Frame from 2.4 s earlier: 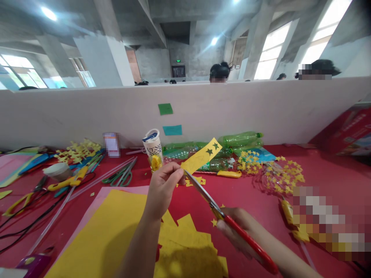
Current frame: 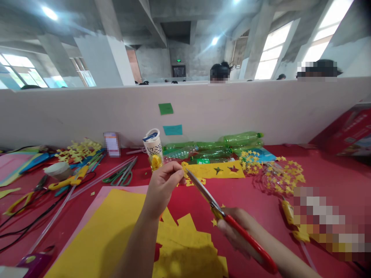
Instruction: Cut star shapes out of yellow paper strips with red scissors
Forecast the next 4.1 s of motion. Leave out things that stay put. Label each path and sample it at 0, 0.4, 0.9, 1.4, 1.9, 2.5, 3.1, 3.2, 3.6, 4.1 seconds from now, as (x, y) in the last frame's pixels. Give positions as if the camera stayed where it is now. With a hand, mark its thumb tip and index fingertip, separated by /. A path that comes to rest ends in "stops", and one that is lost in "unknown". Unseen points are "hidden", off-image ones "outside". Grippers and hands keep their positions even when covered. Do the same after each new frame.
red-handled scissors: (223, 215) (223, 212) (222, 216) (223, 216) (223, 216) (224, 217) (224, 218) (224, 218) (224, 218) (244, 195)
yellow paper strip with star cutouts: (214, 170) (216, 169) (213, 185) (212, 186) (211, 186) (206, 162) (209, 163) (210, 163) (210, 163) (200, 192)
left hand: (182, 170)/(185, 177) (186, 170)/(188, 177) (184, 171)/(186, 180) (183, 171)/(184, 181) (182, 171)/(182, 182) (186, 172)/(188, 183) (186, 174)/(188, 184) (186, 174)/(188, 184) (186, 173)/(189, 184) (191, 175)/(190, 186)
right hand: (211, 224)/(229, 234) (213, 218)/(227, 232) (214, 223)/(230, 238) (212, 225)/(228, 236) (211, 225)/(229, 236) (219, 224)/(230, 238) (214, 221)/(228, 239) (213, 221)/(227, 238) (210, 223)/(226, 235) (223, 206)/(233, 209)

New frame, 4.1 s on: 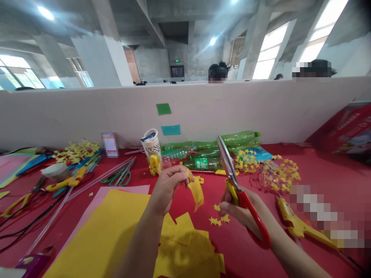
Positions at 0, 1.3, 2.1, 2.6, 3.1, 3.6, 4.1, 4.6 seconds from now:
red-handled scissors: (239, 192) (263, 174) (243, 192) (224, 207) stops
yellow paper strip with star cutouts: (196, 190) (235, 195) (209, 181) (186, 180) (189, 181) stops
left hand: (188, 174)/(187, 185) (227, 206)/(227, 207) (207, 174)/(205, 183) (186, 169)/(183, 178) (189, 172)/(190, 178) stops
right hand: (219, 204)/(228, 206) (243, 189)/(250, 188) (225, 198)/(235, 204) (216, 217)/(227, 227) (217, 218)/(230, 232) (216, 214)/(229, 229) stops

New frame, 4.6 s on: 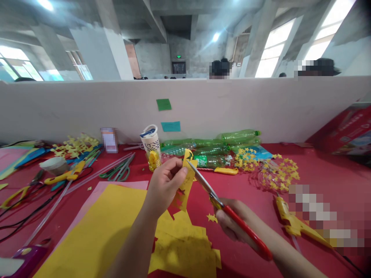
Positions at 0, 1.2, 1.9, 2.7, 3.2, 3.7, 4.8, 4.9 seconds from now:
red-handled scissors: (222, 205) (226, 210) (227, 209) (224, 208) (223, 208) (234, 205) (223, 211) (222, 211)
yellow paper strip with star cutouts: (187, 179) (204, 180) (202, 179) (180, 168) (180, 168) (183, 166) (165, 169) (164, 170)
left hand: (187, 168)/(187, 174) (195, 172)/(196, 182) (193, 172)/(195, 180) (184, 164)/(186, 167) (182, 164)/(183, 171) (206, 185)/(204, 190) (181, 165)/(182, 181) (181, 166)/(181, 182)
right hand: (214, 211)/(227, 225) (217, 211)/(226, 229) (213, 213)/(225, 229) (214, 214)/(228, 228) (213, 211)/(226, 227) (223, 207)/(227, 228) (214, 218)/(227, 233) (213, 216)/(228, 233)

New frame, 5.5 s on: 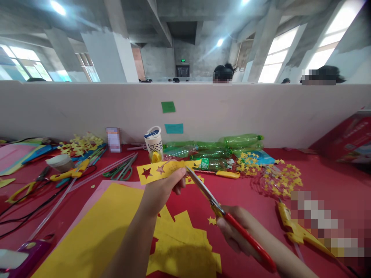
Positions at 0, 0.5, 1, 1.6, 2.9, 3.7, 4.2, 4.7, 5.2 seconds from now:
yellow paper strip with star cutouts: (168, 170) (169, 170) (169, 170) (178, 179) (175, 162) (175, 155) stops
left hand: (184, 167)/(183, 184) (183, 167)/(183, 184) (183, 167)/(185, 183) (196, 168)/(196, 187) (185, 165)/(189, 178) (184, 166)/(187, 169) (184, 166)/(188, 169) (182, 168)/(185, 173) (181, 170)/(184, 174)
right hand: (215, 218)/(227, 236) (214, 217)/(227, 233) (215, 217)/(230, 232) (221, 219)/(227, 237) (213, 215)/(221, 232) (215, 221)/(226, 236) (216, 220)/(228, 237) stops

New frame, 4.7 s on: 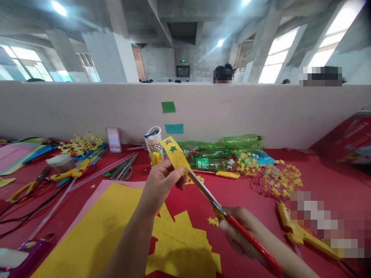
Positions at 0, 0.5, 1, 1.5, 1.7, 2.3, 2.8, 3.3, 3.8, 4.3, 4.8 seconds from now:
yellow paper strip with star cutouts: (176, 155) (176, 155) (176, 154) (176, 155) (176, 153) (176, 155) (176, 168) (177, 169) (177, 167) (178, 154) (181, 155)
left hand: (182, 167)/(185, 173) (181, 170)/(184, 174) (181, 169)/(184, 173) (182, 168)/(184, 174) (182, 168)/(184, 174) (181, 169)/(184, 173) (190, 171)/(191, 188) (190, 170)/(192, 186) (189, 170)/(192, 185) (182, 166)/(187, 167) (182, 169)/(188, 170)
right hand: (216, 222)/(230, 237) (213, 224)/(229, 238) (212, 224)/(231, 237) (218, 221)/(231, 238) (217, 220)/(231, 237) (216, 220)/(231, 237) (217, 221)/(230, 238) (218, 215)/(228, 237) (216, 215)/(227, 235) (218, 220)/(230, 236) (217, 222)/(229, 239)

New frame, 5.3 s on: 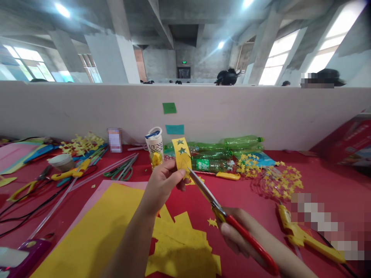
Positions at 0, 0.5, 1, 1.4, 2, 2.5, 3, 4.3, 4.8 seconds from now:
yellow paper strip with star cutouts: (183, 157) (183, 158) (193, 152) (193, 154) (194, 155) (194, 156) (193, 161) (193, 153) (192, 152)
left hand: (184, 170)/(187, 175) (188, 171)/(191, 177) (185, 169)/(188, 178) (184, 171)/(186, 179) (184, 173)/(186, 179) (183, 173)/(185, 181) (182, 176)/(180, 185) (189, 171)/(188, 184) (191, 170)/(190, 185)
right hand: (217, 223)/(231, 240) (218, 216)/(228, 235) (217, 218)/(230, 237) (217, 220)/(230, 237) (221, 225)/(234, 243) (217, 221)/(232, 245) (214, 224)/(236, 245) (217, 221)/(229, 239) (217, 215)/(226, 238)

